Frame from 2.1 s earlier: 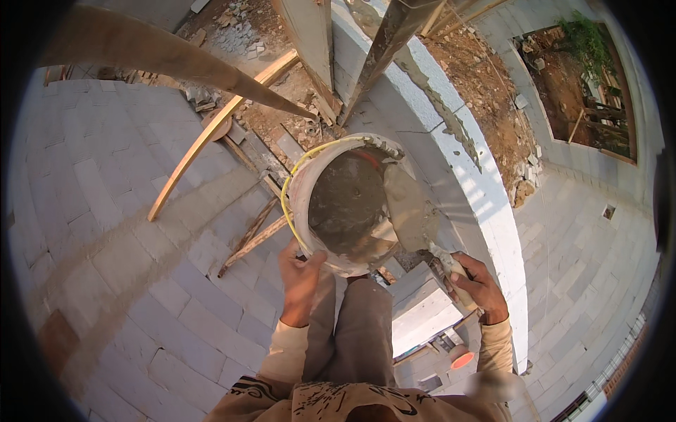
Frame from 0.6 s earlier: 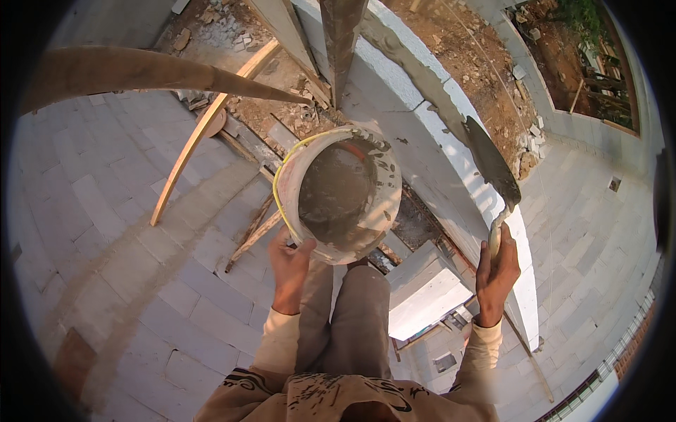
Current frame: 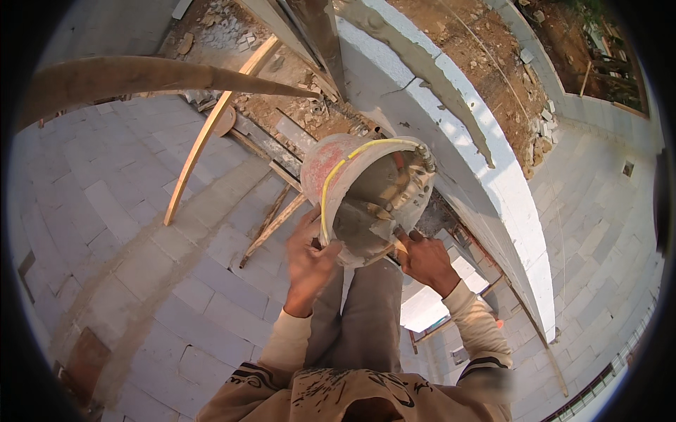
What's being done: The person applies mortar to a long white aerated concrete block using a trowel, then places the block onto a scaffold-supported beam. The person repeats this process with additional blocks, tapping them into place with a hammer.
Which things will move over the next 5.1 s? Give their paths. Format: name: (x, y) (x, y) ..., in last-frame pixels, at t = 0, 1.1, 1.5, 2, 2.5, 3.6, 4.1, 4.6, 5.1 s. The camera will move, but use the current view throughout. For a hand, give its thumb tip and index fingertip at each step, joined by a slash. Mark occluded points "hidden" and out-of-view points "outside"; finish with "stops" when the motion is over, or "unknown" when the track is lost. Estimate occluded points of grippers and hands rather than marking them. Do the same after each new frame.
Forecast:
mortar bucket with yellow handle: (368, 200) (375, 209) (373, 209) (380, 210) (391, 218) (381, 220) (379, 217) (372, 215) (368, 209)
wooden-handled trowel: (378, 218) (503, 183) (489, 164) (469, 227) (375, 245) (507, 213) (456, 189) (461, 227) (450, 296)
left hand: (336, 246)/(335, 218) (346, 257)/(346, 235) (344, 259)/(346, 243) (355, 261)/(354, 240) (366, 269)/(365, 249) (359, 267)/(358, 255) (355, 264)/(357, 250) (347, 260)/(349, 243) (341, 252)/(342, 235)
right hand: (401, 255)/(400, 232) (514, 253)/(526, 228) (508, 230)/(518, 206) (481, 274)/(493, 255) (418, 283)/(413, 262) (519, 269)/(529, 252) (480, 271)/(483, 251) (484, 286)/(489, 270) (466, 329)/(463, 317)

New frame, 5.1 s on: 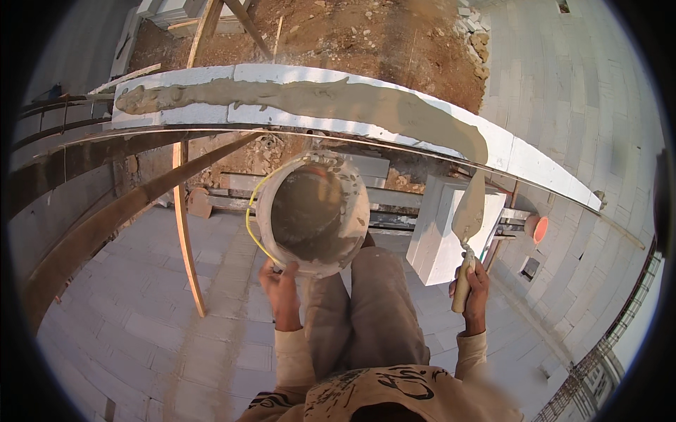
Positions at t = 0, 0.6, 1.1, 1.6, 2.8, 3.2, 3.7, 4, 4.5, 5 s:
mortar bucket with yellow handle: (311, 213) (340, 219) (359, 213) (336, 218) (362, 211) stops
wooden-handled trowel: (467, 232) (351, 228) stops
left hand: (295, 265)/(289, 251) (325, 258)/(324, 247) (348, 221)/(350, 217) (327, 217)/(319, 210) (559, 270)/(580, 248) (583, 274)/(601, 262) (574, 268)/(587, 258) (570, 266)/(581, 257) (463, 187)/(457, 179) (451, 187)/(441, 180)
right hand: (468, 267)/(461, 256) (397, 298)/(404, 281) (425, 290)/(426, 283) (416, 287)/(415, 285) (446, 265)/(447, 260) (441, 273)/(441, 268) (447, 274)/(447, 270) (450, 269)/(450, 265) (425, 290)/(420, 289) (428, 284)/(417, 287)

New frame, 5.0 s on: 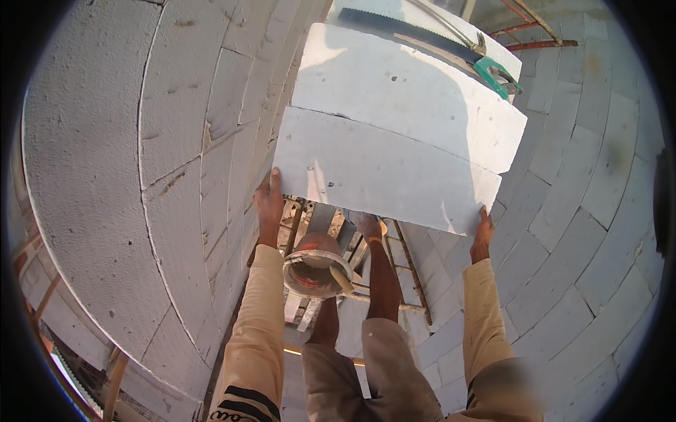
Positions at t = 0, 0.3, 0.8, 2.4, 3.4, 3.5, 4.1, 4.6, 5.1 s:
long white aerated concrete block: (384, 169) (384, 174) (386, 176) outside (170, 401) (170, 400) (175, 390) (179, 395) (183, 394)
left hand: (276, 171)/(275, 173) (273, 154)/(257, 165) (306, 179)/(275, 140) outside outside/(168, 415) outside/(168, 414) (195, 419)/(171, 408) outside outside
right hand: (485, 206)/(484, 211) (493, 198)/(500, 208) (451, 233)/(478, 198) outside outside/(159, 421) outside/(159, 421) (176, 417)/(164, 413) stops

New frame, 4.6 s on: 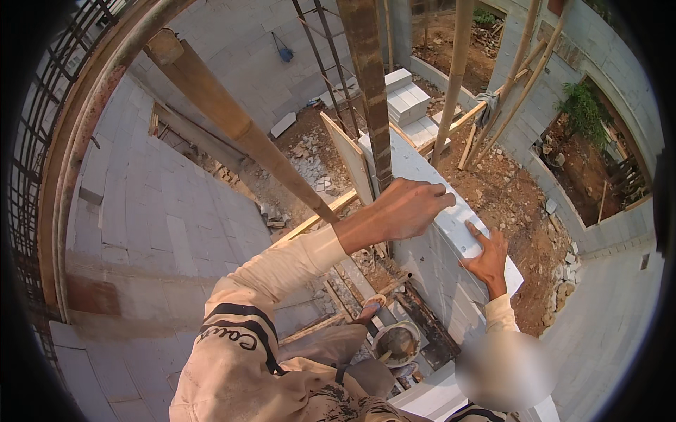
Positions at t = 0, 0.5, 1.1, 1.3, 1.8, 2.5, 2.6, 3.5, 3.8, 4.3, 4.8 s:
long white aerated concrete block: (444, 222) (431, 205) (437, 217) (441, 225) (440, 225) (445, 225) (444, 224) (435, 221) (444, 224) stops
left hand: (424, 208)/(440, 198) (344, 143)/(340, 135) (364, 140)/(354, 134) (363, 140)/(353, 136) (362, 139)/(352, 138) (357, 140)/(353, 134) (354, 141)/(351, 134) (345, 135)/(339, 127) (318, 176)/(313, 169) (353, 321)/(351, 317) (368, 357)/(363, 356)
right hand: (462, 263)/(469, 225) (461, 263)/(467, 220) (478, 250)/(487, 225) (482, 278)/(499, 242) (487, 299)/(495, 255) (487, 293)/(498, 257) (491, 288)/(501, 256) (504, 288)/(518, 266) (441, 361)/(450, 353) (393, 421)/(392, 420) outside

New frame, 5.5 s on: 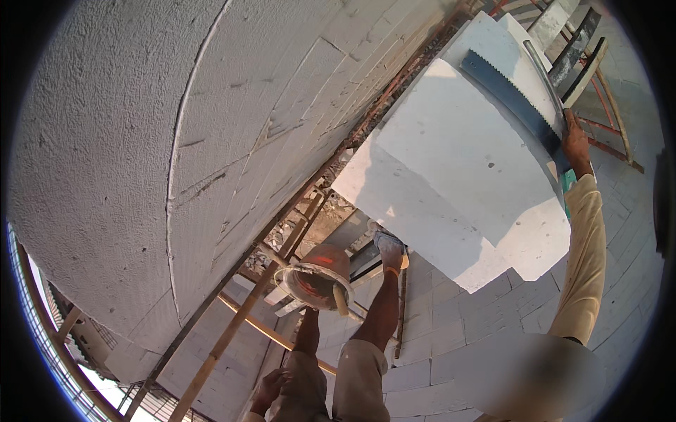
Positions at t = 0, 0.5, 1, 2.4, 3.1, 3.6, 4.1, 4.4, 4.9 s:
metal claw hammer: (547, 84) (569, 91) (440, 356) (188, 415) (183, 414) (186, 407) (180, 410) stops
left hand: (285, 377)/(289, 373) (288, 372)/(290, 366) (268, 384)/(268, 375) (150, 367)/(153, 364) stops
right hand: (570, 129)/(567, 107) (591, 137)/(593, 118) (458, 333)/(459, 319) outside outside outside outside outside outside

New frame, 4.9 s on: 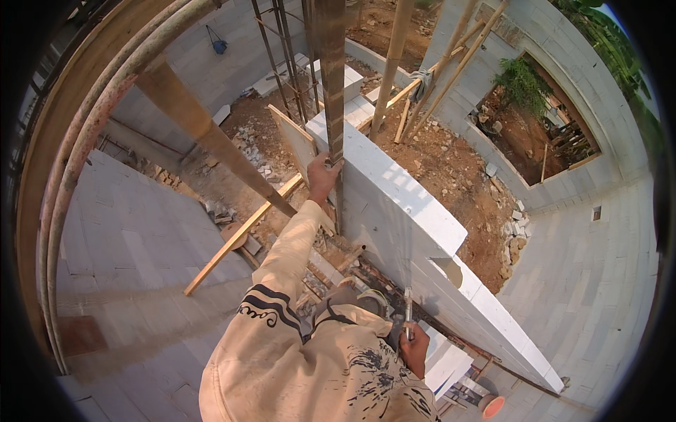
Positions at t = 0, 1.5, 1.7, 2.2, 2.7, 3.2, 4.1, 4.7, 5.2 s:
metal claw hammer: (409, 309) (477, 273) (456, 265) (444, 268) (437, 255) (428, 240) (427, 236) (429, 233) (442, 167)
left hand: (342, 162)/(334, 154) (389, 197)/(374, 188) (388, 197)/(373, 189) (388, 196)/(373, 193) (391, 196)/(377, 192) (397, 193)/(386, 193) (395, 197)/(376, 193) (327, 176)/(333, 140) (332, 175)/(340, 143)
right hand: (403, 332)/(404, 327) (460, 290)/(450, 300) (453, 293)/(444, 308) (440, 292)/(437, 304) (437, 282)/(434, 291) (430, 271)/(429, 276) (428, 264)/(428, 275) (429, 264)/(429, 271) (431, 212)/(423, 227)

